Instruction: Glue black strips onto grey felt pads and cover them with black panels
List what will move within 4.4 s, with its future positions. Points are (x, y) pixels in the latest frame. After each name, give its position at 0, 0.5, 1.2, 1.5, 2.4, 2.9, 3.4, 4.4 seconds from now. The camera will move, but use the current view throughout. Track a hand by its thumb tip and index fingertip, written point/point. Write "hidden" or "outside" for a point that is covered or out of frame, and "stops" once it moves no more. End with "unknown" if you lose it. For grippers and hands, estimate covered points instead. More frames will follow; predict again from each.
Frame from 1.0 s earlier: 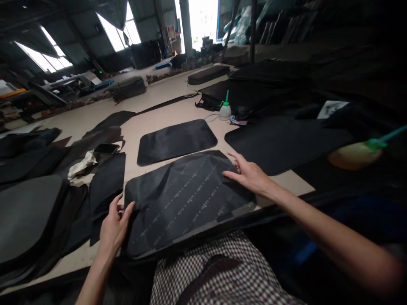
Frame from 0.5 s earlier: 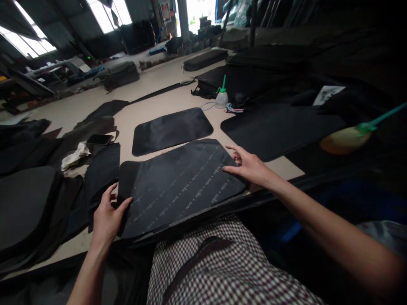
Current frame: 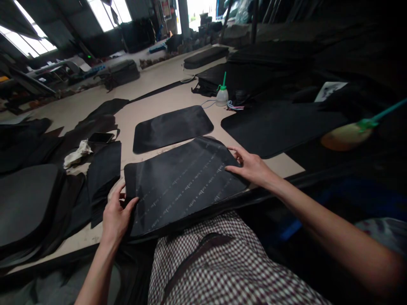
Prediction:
left hand: (136, 197)/(125, 183) (137, 197)/(127, 182) (134, 199)/(125, 184) (134, 200)/(124, 187) (133, 194)/(128, 180) (153, 194)/(150, 177) (152, 193)/(150, 177) unknown
right hand: (227, 167)/(227, 149) (228, 168)/(226, 151) (225, 168)/(226, 151) (224, 168)/(226, 151) (227, 168)/(222, 163) (226, 159)/(221, 153) (205, 154)/(200, 146) (217, 139)/(219, 142)

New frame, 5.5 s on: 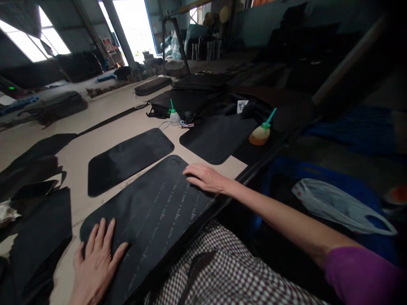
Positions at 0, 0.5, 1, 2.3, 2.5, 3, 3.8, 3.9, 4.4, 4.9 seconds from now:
black panel with printed lining: (148, 217) (149, 218) (147, 221) (148, 232) (151, 225) (151, 227) (149, 234) stops
left hand: (121, 242)/(113, 221) (120, 243)/(113, 222) (118, 251)/(111, 227) (117, 256)/(107, 232) (116, 257)/(105, 233) (98, 235)/(91, 219) outside outside outside outside
right hand: (188, 179)/(185, 176) (206, 196)/(199, 197) (222, 211)/(211, 200) (195, 202)/(186, 194) (185, 200)/(178, 182) (170, 181)/(169, 165) stops

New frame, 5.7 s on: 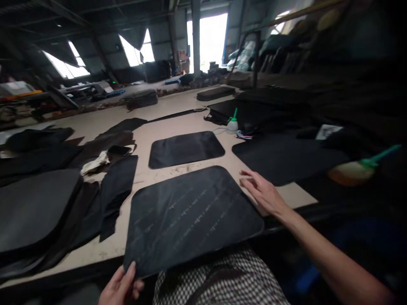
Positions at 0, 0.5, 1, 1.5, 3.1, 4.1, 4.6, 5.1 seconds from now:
black panel with printed lining: (189, 219) (183, 227) (189, 201) (187, 139) (189, 148) stops
dark grey felt pad: (33, 208) (33, 208) (33, 208) (33, 208) outside (132, 206) (172, 202) (189, 207)
right hand: (244, 181)/(241, 174) (263, 224)/(256, 235) (264, 170)/(256, 170) (221, 135)/(225, 142) (225, 173)/(224, 173) (230, 169)/(225, 169) (262, 180)/(246, 177) (247, 196)/(241, 183)

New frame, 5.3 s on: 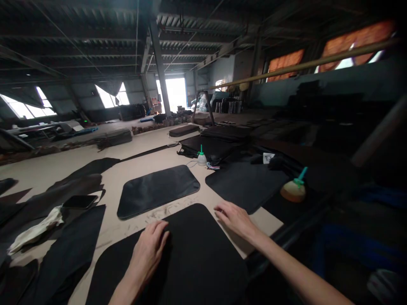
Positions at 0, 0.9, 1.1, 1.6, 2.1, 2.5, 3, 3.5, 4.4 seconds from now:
left hand: (167, 232)/(171, 225) (191, 193)/(193, 191) (191, 191)/(193, 191) (189, 189)/(191, 188) (189, 189)/(191, 180) (192, 193)/(197, 186) (194, 191)/(197, 188) stops
right hand: (218, 212)/(215, 213) (204, 186)/(201, 184) (205, 185)/(202, 183) (203, 186)/(201, 183) (200, 185)/(199, 181) stops

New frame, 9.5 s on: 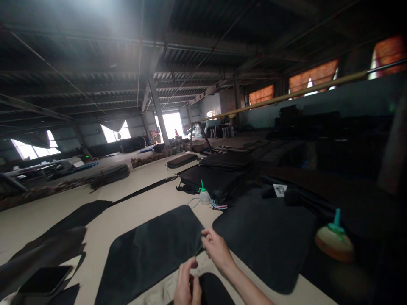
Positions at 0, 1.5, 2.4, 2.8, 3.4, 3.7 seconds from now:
left hand: (194, 274)/(195, 260) (143, 295)/(138, 272) (143, 288)/(141, 269) (126, 295)/(128, 284) outside/(128, 289) (133, 286)/(139, 275)
right hand: (203, 238)/(202, 235) (199, 235)/(202, 230) (197, 238)/(200, 230) (198, 236)/(201, 231) (205, 245)/(202, 242) (205, 248)/(195, 249)

